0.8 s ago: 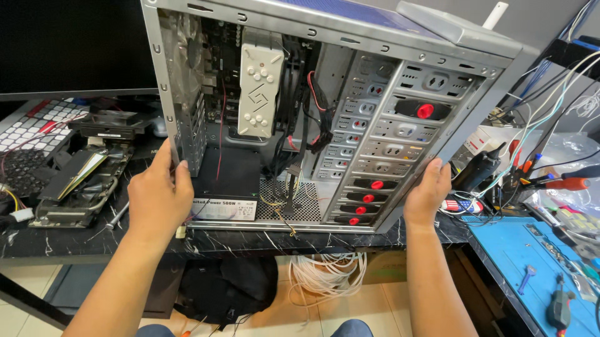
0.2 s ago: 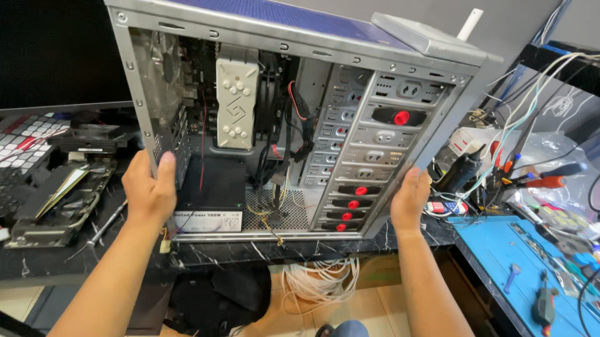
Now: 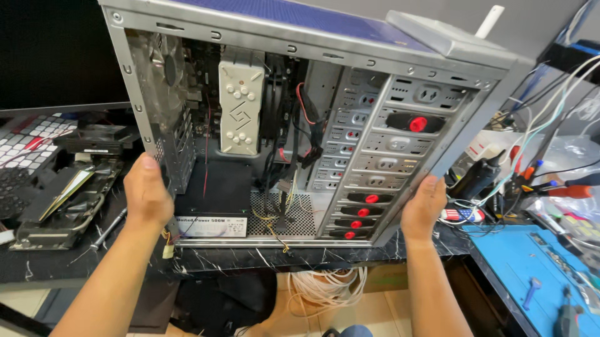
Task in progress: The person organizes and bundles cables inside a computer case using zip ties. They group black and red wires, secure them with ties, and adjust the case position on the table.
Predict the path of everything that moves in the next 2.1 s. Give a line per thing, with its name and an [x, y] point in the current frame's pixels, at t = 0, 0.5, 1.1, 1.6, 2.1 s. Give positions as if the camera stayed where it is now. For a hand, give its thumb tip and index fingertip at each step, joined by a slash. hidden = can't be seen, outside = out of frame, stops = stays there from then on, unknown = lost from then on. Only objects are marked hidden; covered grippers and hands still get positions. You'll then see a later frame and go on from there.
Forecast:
open silver computer case: [300, 139] [299, 145] [289, 165] [286, 172] [281, 176]
left hand: [146, 161]/[168, 173] [141, 123]/[140, 170] [187, 113]/[168, 150] [201, 123]/[174, 148] [193, 128]/[169, 149]
right hand: [437, 175]/[420, 173] [448, 146]/[438, 171] [388, 144]/[395, 158] [379, 145]/[391, 160] [373, 144]/[387, 155]

